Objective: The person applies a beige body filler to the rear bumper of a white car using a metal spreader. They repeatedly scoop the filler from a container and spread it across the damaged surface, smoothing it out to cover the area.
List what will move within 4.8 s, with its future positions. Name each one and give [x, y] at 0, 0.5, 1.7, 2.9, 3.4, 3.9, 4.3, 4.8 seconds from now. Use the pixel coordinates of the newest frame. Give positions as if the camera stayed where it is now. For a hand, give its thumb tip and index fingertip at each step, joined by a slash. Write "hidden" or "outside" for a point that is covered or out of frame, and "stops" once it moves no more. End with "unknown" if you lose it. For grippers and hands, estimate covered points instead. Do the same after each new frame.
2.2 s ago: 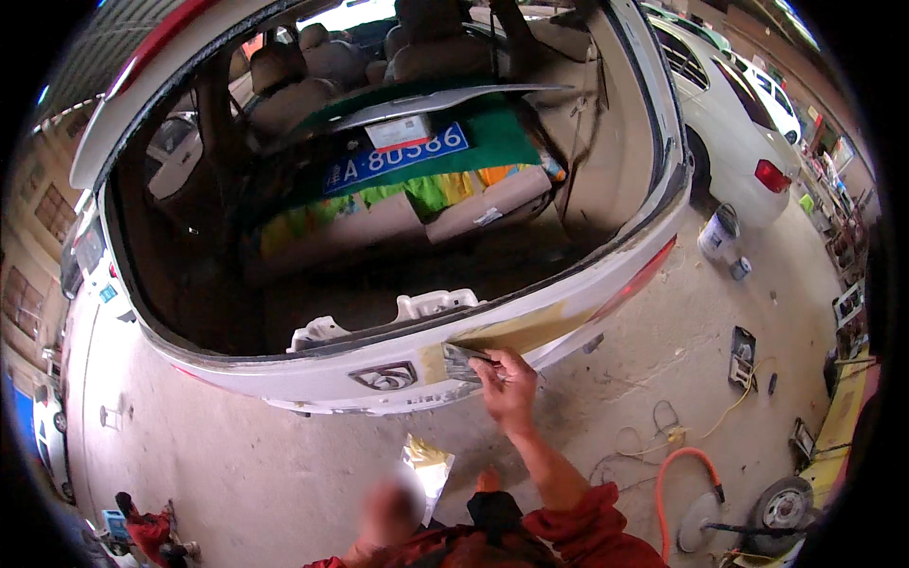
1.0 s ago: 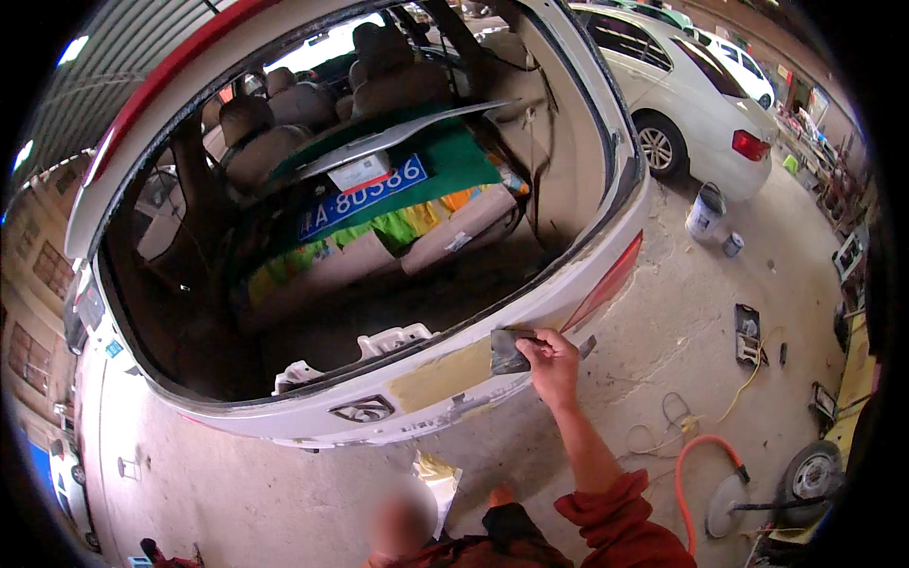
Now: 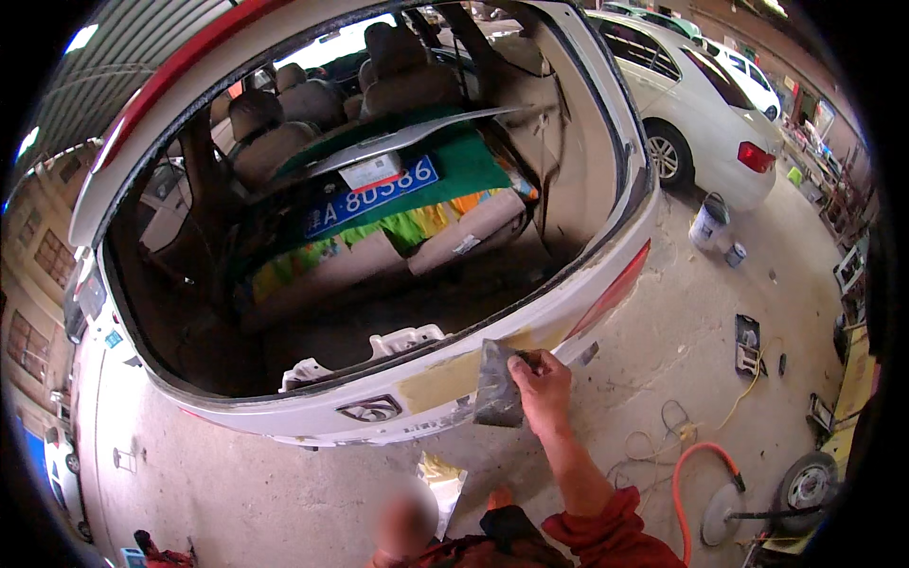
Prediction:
dark metal spreader: [498, 383] [508, 379] [467, 495] [475, 476] [477, 458] [439, 510] [442, 494] [413, 505]
metal plate with beige filler: [442, 490] [445, 489] [428, 498] [415, 495] [400, 510] [407, 507] [382, 493] [374, 482]
left hand: [398, 505]/[406, 500] [420, 512]/[418, 502] [431, 517]/[425, 510] [397, 502]/[416, 495] [404, 519]/[405, 512] [394, 521]/[404, 512] [365, 510]/[376, 502] [353, 500]/[358, 488]
right hand: [514, 361]/[516, 361] [526, 356]/[528, 357] [465, 449]/[455, 448] [464, 455]/[445, 455] [489, 447]/[487, 442] [447, 505]/[450, 498] [451, 512]/[444, 498] [410, 527]/[398, 513]

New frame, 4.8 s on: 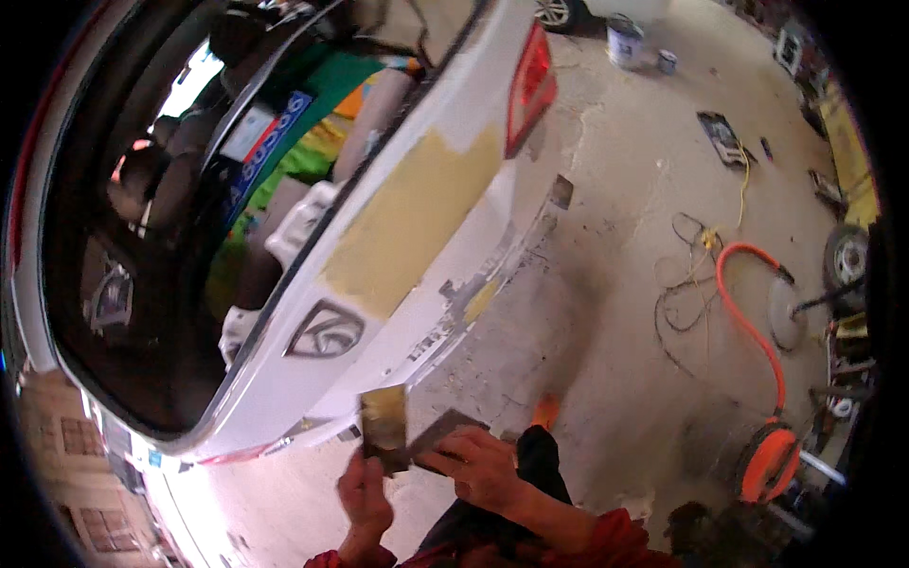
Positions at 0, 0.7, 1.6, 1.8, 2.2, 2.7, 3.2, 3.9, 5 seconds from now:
dark metal spreader: [442, 436] [507, 217] [472, 220] [458, 236] [427, 280] [401, 334] [429, 367] [505, 188] [413, 299]
metal plate with beige filler: [385, 429] [395, 445] [371, 448] [366, 448] [363, 446] [355, 416] [376, 377] [387, 409] [360, 437]
left hand: [371, 462]/[372, 446] [392, 466]/[391, 458] [347, 459]/[365, 454] [342, 458]/[361, 452] [344, 455]/[360, 457] [344, 439]/[345, 438] [355, 404]/[362, 393] [365, 418]/[374, 424] [338, 448]/[352, 445]
right hand: [454, 465]/[427, 453] [511, 224]/[512, 209] [473, 245]/[474, 214] [455, 266]/[456, 235] [421, 310]/[417, 276] [407, 358]/[400, 337] [424, 407]/[404, 392] [511, 200]/[512, 180] [408, 327]/[402, 299]

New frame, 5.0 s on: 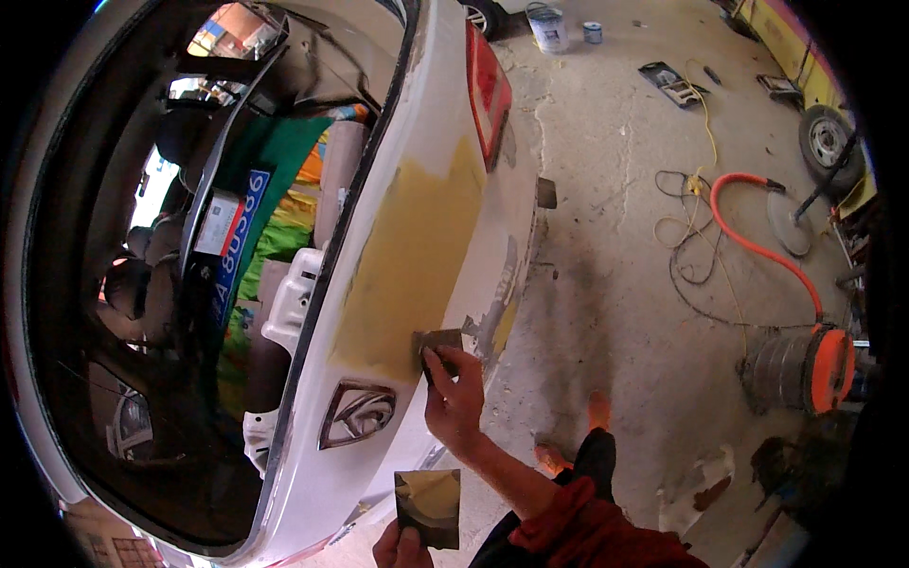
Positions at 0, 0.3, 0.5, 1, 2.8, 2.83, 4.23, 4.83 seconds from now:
dark metal spreader: [438, 349] [426, 382] [428, 399] [478, 458] [435, 367] [435, 372] [518, 196] [482, 160]
metal plate with beige filler: [428, 507] [422, 511] [420, 506] [442, 485] [439, 533] [438, 533] [528, 373] [534, 363]
left hand: [408, 526]/[421, 518] [403, 530]/[415, 519] [411, 524]/[410, 518] [428, 500]/[428, 492] [425, 547]/[444, 540] [424, 547]/[443, 539] [514, 406]/[511, 386] [525, 395]/[516, 373]
right hand: [441, 379]/[427, 352] [425, 408]/[413, 388] [430, 423]/[421, 403] [489, 468]/[470, 457] [436, 394]/[415, 373] [435, 399]/[414, 379] [524, 189]/[522, 178] [486, 150]/[475, 137]

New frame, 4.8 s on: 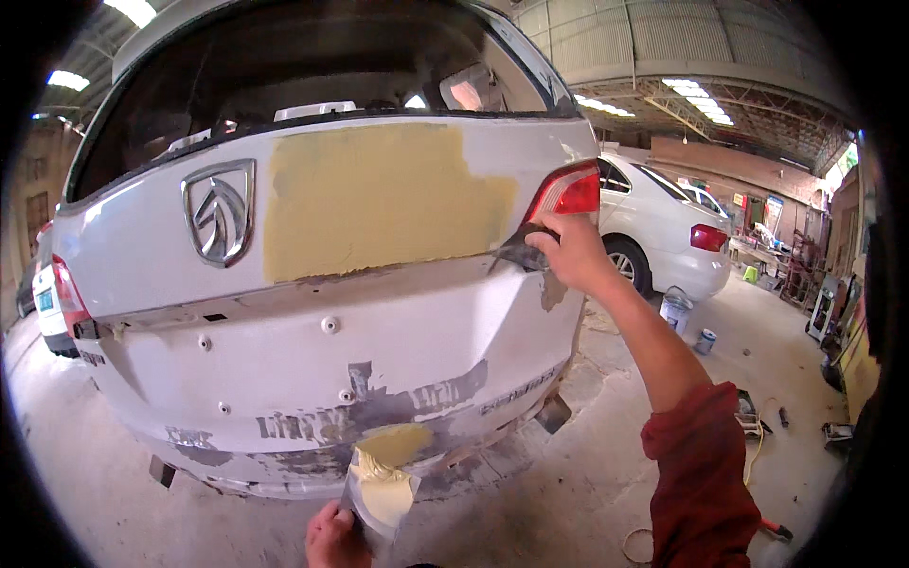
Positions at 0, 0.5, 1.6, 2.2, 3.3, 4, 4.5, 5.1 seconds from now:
dark metal spreader: [523, 248] [525, 243] [412, 265] [321, 281] [388, 430] [426, 270] [397, 239] [360, 236]
metal plate with beige filler: [379, 497] [380, 490] [365, 471] [346, 468] [332, 452] [326, 464] [332, 463] [334, 464]
left hand: [330, 505]/[352, 488] [335, 505]/[353, 485] [325, 494]/[345, 469] [310, 483]/[326, 463] [320, 483]/[324, 462] [306, 485]/[320, 472] [312, 482]/[328, 471] [314, 482]/[329, 471]
right hand: [533, 237]/[533, 225] [530, 233]/[533, 220] [421, 253]/[429, 238] [327, 269]/[334, 252] [401, 415]/[410, 422] [431, 259]/[441, 246] [394, 228]/[397, 210] [363, 222]/[363, 203]

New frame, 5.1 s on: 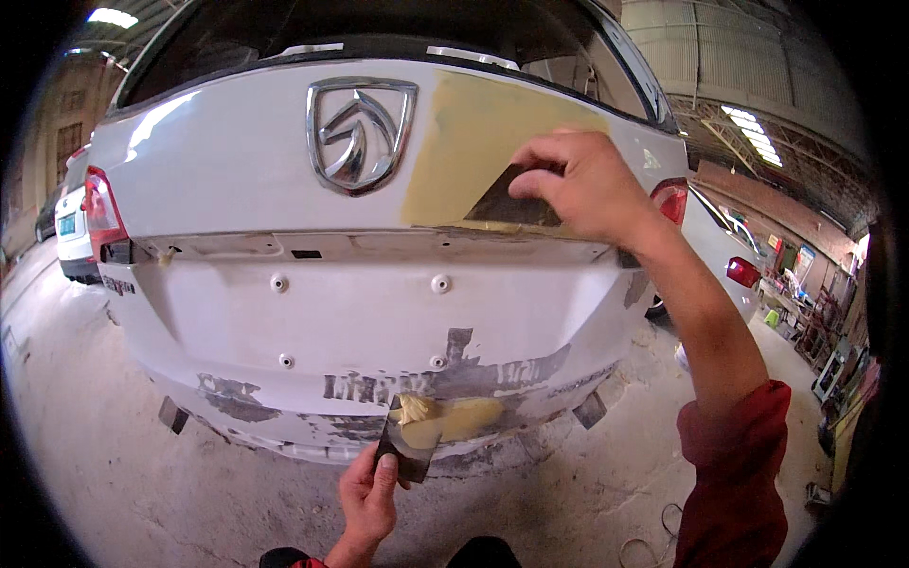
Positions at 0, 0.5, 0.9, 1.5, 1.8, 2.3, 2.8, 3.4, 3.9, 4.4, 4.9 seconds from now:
dark metal spreader: [513, 200] [492, 202] [469, 206] [484, 179] [536, 214] [523, 211] [500, 341] [463, 323] [408, 269] [460, 258] [505, 256]
metal plate with beige filler: [412, 436] [411, 438] [411, 438] [410, 437] [415, 437] [418, 436] [450, 461] [375, 441] [378, 438] [385, 440] [390, 441]
left hand: [388, 455]/[401, 444] [388, 457]/[400, 444] [389, 457]/[403, 442] [386, 455]/[398, 442] [392, 455]/[406, 445] [394, 454]/[408, 443] [419, 474]/[443, 460] [351, 452]/[374, 438] [352, 450]/[376, 437] [362, 448]/[381, 437] [366, 453]/[385, 438]
right hand: [524, 187]/[519, 169] [500, 181]/[496, 164] [474, 191]/[469, 176] [494, 158]/[495, 142] [539, 200]/[539, 183] [528, 194]/[523, 176] [500, 295]/[481, 300] [485, 310]/[490, 330] [424, 251]/[439, 277] [482, 244]/[490, 267] [531, 242]/[533, 269]

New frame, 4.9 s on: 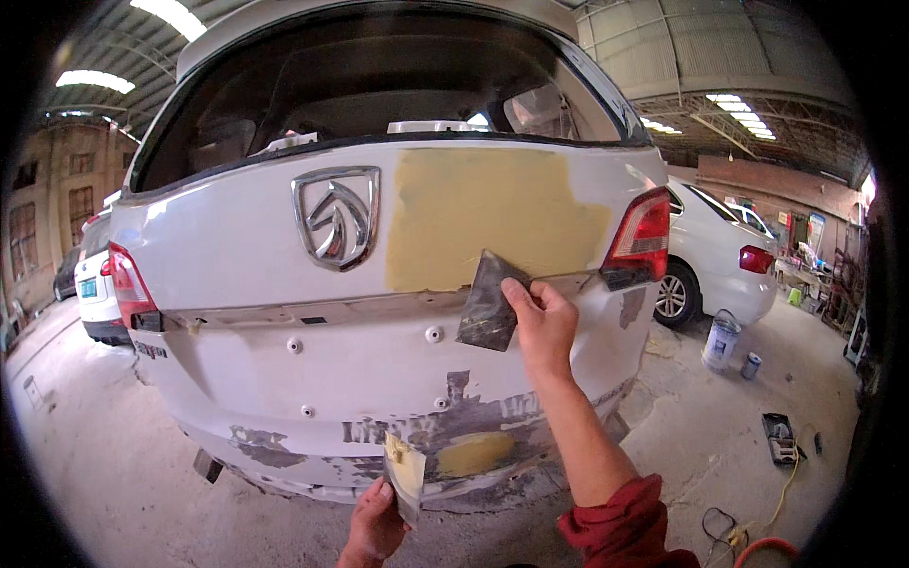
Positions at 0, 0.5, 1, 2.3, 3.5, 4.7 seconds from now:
dark metal spreader: [490, 301] [531, 296] [572, 334] [487, 307] [501, 411] [511, 301]
metal plate with beige filler: [405, 476] [404, 476] [416, 482] [398, 479] [419, 489] [438, 487]
left hand: [382, 487]/[402, 474] [409, 494]/[405, 474] [391, 489]/[407, 483] [378, 485]/[396, 479] [392, 496]/[420, 489] [406, 491]/[430, 479]
right hand: [511, 285]/[519, 308] [552, 278]/[553, 293] [595, 314]/[583, 310] [506, 296]/[514, 319] [509, 404]/[519, 404] [524, 297]/[533, 291]

